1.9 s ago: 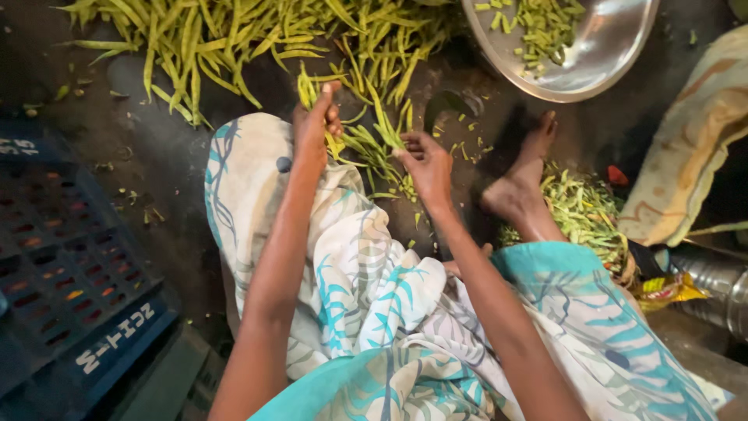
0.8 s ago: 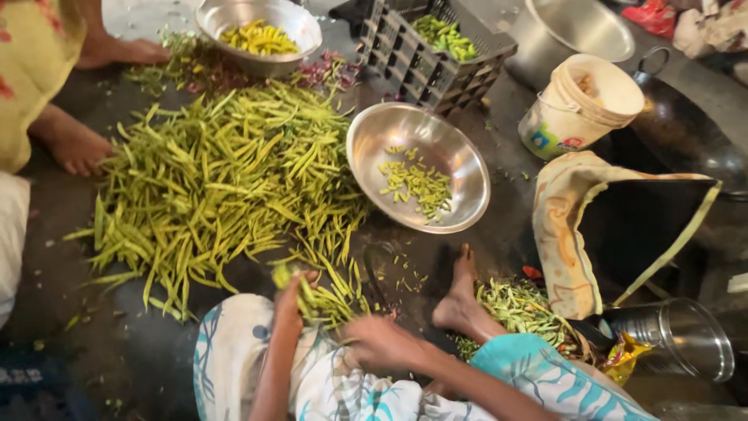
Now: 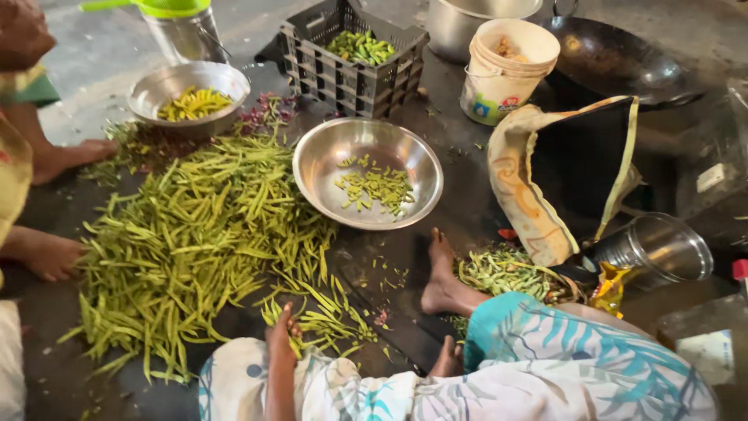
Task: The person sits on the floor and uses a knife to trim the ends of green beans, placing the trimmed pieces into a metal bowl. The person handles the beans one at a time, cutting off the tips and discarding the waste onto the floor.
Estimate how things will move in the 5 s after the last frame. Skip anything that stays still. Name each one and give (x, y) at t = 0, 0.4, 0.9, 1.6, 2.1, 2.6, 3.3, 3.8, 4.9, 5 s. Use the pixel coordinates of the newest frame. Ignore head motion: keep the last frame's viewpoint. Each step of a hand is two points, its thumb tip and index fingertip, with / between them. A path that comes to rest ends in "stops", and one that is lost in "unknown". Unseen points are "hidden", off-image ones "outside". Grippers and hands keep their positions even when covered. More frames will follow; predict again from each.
bunch of green beans: (280, 325) (286, 320) (234, 306) (235, 321) (405, 280) (443, 290) (427, 282) (436, 287) (388, 308) (370, 306)
left hand: (290, 305)/(294, 302) (294, 303)/(297, 301) (248, 292)/(252, 292) (245, 304)/(252, 311) (425, 291)/(428, 289) (467, 298)/(468, 294) (450, 293)/(410, 241) (454, 293)/(423, 243) (399, 310)/(386, 298) (380, 312)/(369, 299)
right hand: (561, 319)/(562, 247) (634, 303)/(626, 230) (690, 178)/(674, 143) (484, 308)/(473, 295) (472, 257)/(448, 229) (457, 266)/(433, 239) (449, 295)/(428, 265) (447, 288)/(441, 276) (398, 292)/(391, 286) (377, 295)/(371, 288)

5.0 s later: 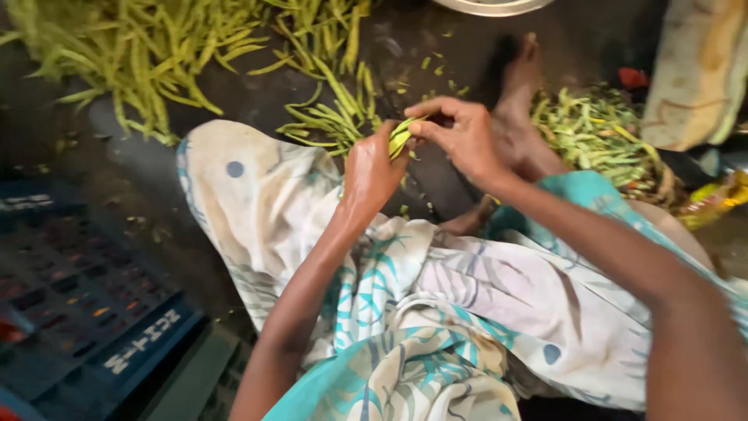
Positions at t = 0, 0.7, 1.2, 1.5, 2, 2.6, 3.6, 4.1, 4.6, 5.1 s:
bunch of green beans: (400, 137) (386, 114) (375, 85) (379, 87) (371, 88) (372, 85) (375, 106) (369, 90) (382, 105) (379, 86)
left hand: (410, 147)/(401, 126) (392, 118)/(376, 95) (376, 99)/(360, 85) (372, 101)/(362, 83) (372, 103)/(362, 95) (375, 103)/(355, 86) (375, 116)/(365, 97) (374, 105)/(358, 88) (379, 119)/(372, 100) (368, 88)/(367, 91)
right hand: (415, 127)/(409, 113) (400, 111)/(398, 101) (396, 74)/(393, 61) (398, 67)/(396, 62) (393, 75)/(393, 70) (395, 86)/(391, 79) (412, 88)/(402, 90) (390, 74)/(389, 75) (421, 89)/(420, 85) (386, 64)/(387, 60)

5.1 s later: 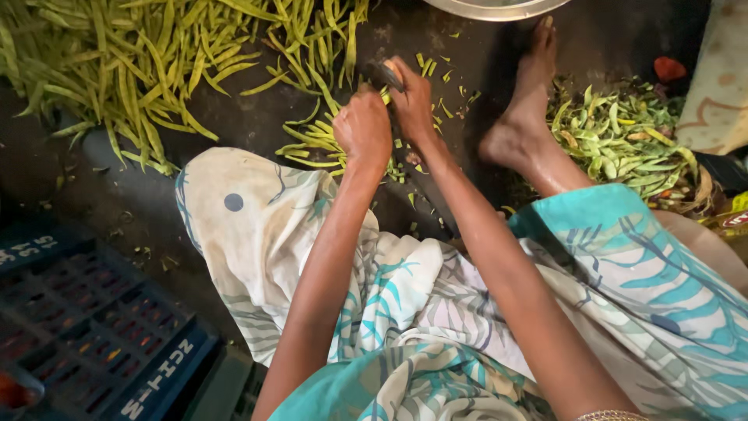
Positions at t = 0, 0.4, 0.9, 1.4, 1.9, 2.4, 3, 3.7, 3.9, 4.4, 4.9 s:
bunch of green beans: (381, 96) (382, 99) (369, 91) (397, 119) (379, 98) (376, 94) (358, 134) (377, 149) (361, 151) (363, 120) (355, 98)
handful of cut bean pieces: hidden hidden hidden hidden hidden hidden (419, 98) (416, 119) (504, 65) hidden hidden
left hand: (369, 99)/(369, 101) (369, 92)/(367, 79) (362, 99)/(339, 63) (392, 120)/(362, 83) (365, 103)/(363, 100) (371, 106)/(347, 74) (376, 122)/(369, 121) (401, 138)/(394, 135) (386, 138)/(379, 134) (380, 106)/(370, 106) (371, 90)/(363, 85)
right hand: (388, 74)/(389, 67) (378, 49)/(374, 42) (383, 60)/(382, 52) (405, 90)/(395, 104) (384, 65)/(390, 68) (379, 61)/(382, 64) (429, 62)/(420, 89) (429, 82)/(418, 105) (516, 44)/(500, 64) (393, 106)/(392, 88) (388, 81)/(384, 77)

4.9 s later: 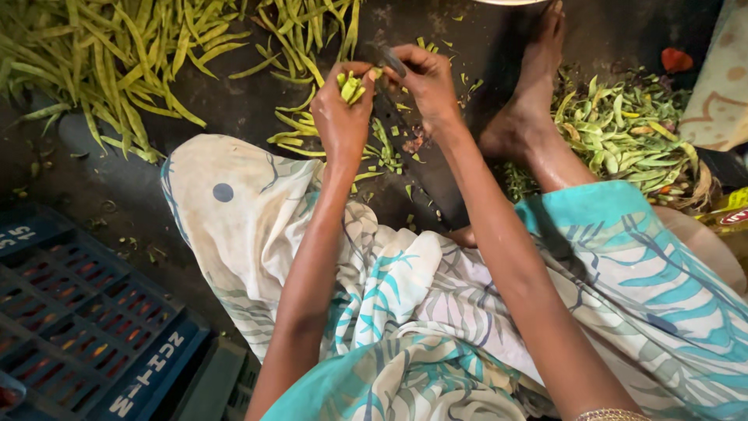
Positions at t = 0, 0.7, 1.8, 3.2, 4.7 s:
bunch of green beans: (352, 87) (367, 111) (361, 119) (362, 92) (399, 128)
left hand: (369, 78)/(361, 73) (387, 102)/(375, 103) (371, 132)/(360, 105) (375, 87)/(372, 83) (389, 136)/(393, 120)
right hand: (387, 68)/(383, 64) (390, 90)/(391, 85) (409, 95)/(401, 96) (374, 60)/(380, 58) (431, 90)/(426, 92)

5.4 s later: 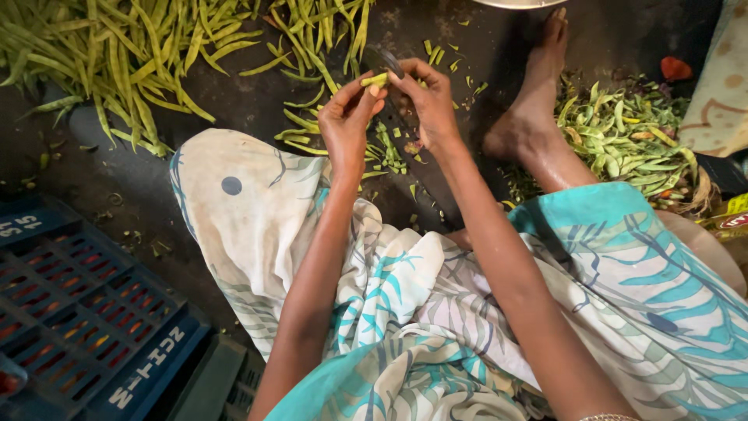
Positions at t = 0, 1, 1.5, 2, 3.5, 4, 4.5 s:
bunch of green beans: (374, 82) (377, 85) (385, 93) (382, 92) (393, 123) (392, 123) (386, 111)
left hand: (373, 88)/(371, 74) (371, 80)/(368, 73) (378, 83)/(377, 80) (387, 102)/(376, 89) (383, 125)/(390, 115) (389, 128)/(390, 114) (372, 107)/(373, 97)
right hand: (392, 74)/(390, 74) (386, 71)/(385, 64) (390, 73)/(389, 70) (391, 79)/(388, 76) (515, 21)/(505, 24) (438, 60)/(436, 57) (400, 111)/(405, 95)

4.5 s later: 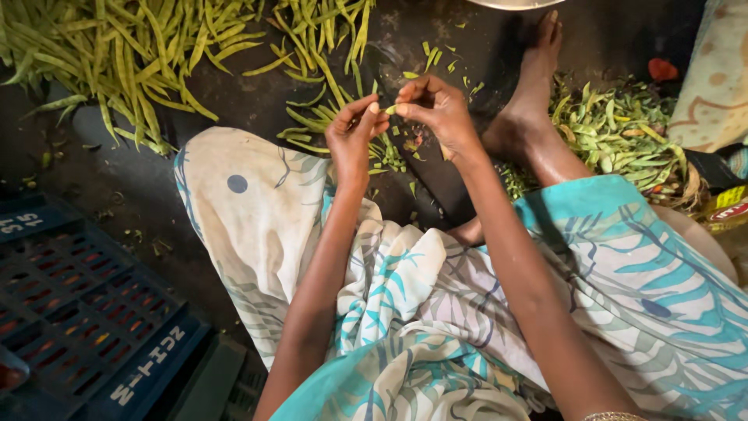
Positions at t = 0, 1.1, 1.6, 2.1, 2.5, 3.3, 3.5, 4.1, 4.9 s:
bunch of green beans: (387, 110) (378, 80) (378, 78) (378, 76) (378, 74) hidden hidden hidden hidden
handful of cut bean pieces: hidden hidden hidden hidden hidden hidden (457, 90) (475, 79) (444, 128)
left hand: (373, 106)/(374, 96) (369, 88)/(370, 84) (394, 148)/(391, 151) (365, 124)/(366, 117) (373, 82)/(371, 77) (371, 98)/(372, 97) (389, 158)/(385, 153) (409, 154)/(404, 147) (366, 125)/(369, 113)
right hand: (401, 109)/(406, 94) (385, 77)/(384, 75) (456, 77)/(451, 76) (406, 75)/(409, 72) (390, 70)/(392, 72) (392, 81)/(394, 82) (458, 75)/(451, 72) (472, 59)/(470, 59) (441, 99)/(435, 122)

